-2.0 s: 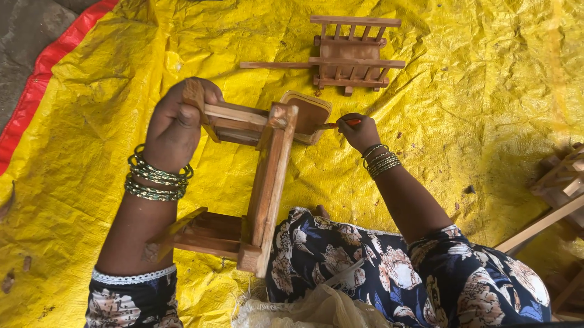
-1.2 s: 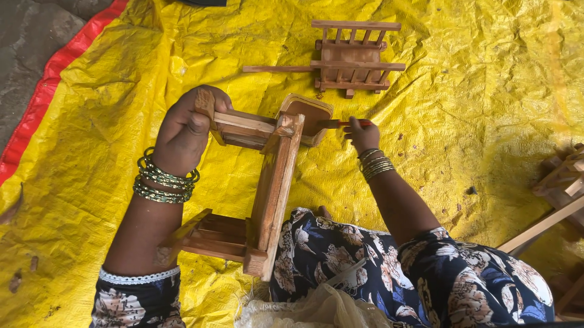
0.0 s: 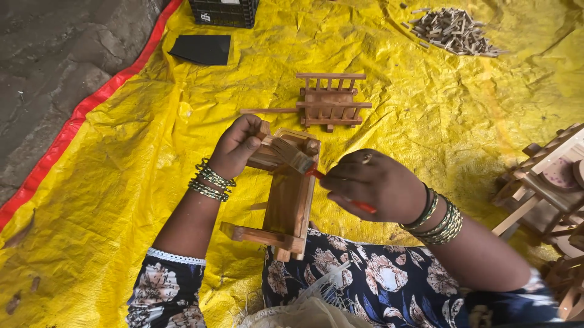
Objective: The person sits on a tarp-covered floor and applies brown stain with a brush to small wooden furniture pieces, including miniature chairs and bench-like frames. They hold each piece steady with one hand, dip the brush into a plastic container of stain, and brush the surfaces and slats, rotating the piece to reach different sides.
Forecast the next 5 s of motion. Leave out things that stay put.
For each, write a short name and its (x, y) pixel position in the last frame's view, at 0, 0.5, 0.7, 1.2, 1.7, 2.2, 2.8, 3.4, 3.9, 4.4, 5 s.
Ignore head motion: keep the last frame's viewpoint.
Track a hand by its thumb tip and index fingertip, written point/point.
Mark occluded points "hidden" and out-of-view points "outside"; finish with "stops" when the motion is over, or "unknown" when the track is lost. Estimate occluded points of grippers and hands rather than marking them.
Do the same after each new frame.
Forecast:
small wooden frame with slatted sides: (285, 196) (286, 196) (284, 199) (283, 206) (282, 204) (284, 209) (283, 202) (280, 203) (270, 202) (268, 201) (266, 207)
red-handled paintbrush: (319, 175) (320, 175) (325, 175) (324, 173) (328, 171) (325, 176) (377, 204) (348, 211) (346, 184) (344, 219) (344, 199)
left hand: (260, 139)/(264, 129) (263, 142)/(267, 130) (260, 144)/(266, 133) (260, 149)/(265, 138) (250, 150)/(257, 138) (257, 154)/(261, 143) (254, 148)/(260, 136) (249, 146)/(257, 137) (228, 146)/(240, 137) (223, 145)/(236, 134) (220, 147)/(232, 138)
right hand: (335, 196)/(327, 185) (334, 201)/(326, 192) (339, 196)/(329, 185) (337, 187)/(325, 177) (342, 189)/(336, 183) (338, 190)/(329, 184) (390, 224)/(385, 213) (366, 232)/(364, 231) (363, 198)/(358, 193) (366, 231)/(364, 233) (352, 219)/(347, 211)

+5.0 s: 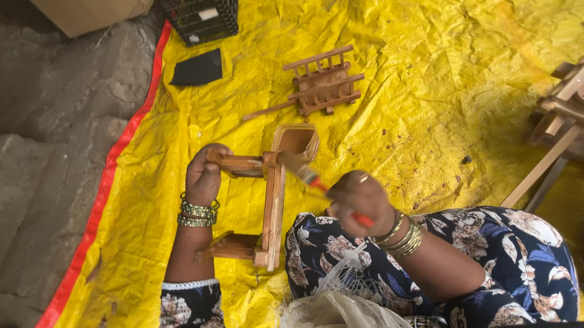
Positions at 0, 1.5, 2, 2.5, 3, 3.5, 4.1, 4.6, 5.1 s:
small wooden frame with slatted sides: (270, 208) (283, 198) (284, 197) (283, 195) (281, 196) (276, 194) (260, 198) (247, 203) (249, 182)
red-handled paintbrush: (324, 189) (307, 174) (339, 191) (331, 195) (318, 196) (319, 194) (314, 248) (306, 239) (307, 247)
left hand: (210, 165)/(223, 153) (237, 154)/(247, 142) (244, 152)/(253, 139) (242, 150)/(251, 134) (234, 151)/(244, 138) (222, 153)/(234, 139) (193, 162)/(207, 147) (173, 174)/(185, 156) (178, 155)/(190, 139)
right hand: (337, 206)/(330, 200) (320, 199)/(314, 190) (348, 208)/(344, 200) (343, 210)/(339, 203) (331, 211)/(324, 202) (333, 211)/(328, 205) (336, 257)/(329, 253) (324, 249)/(321, 248) (325, 262)/(316, 255)

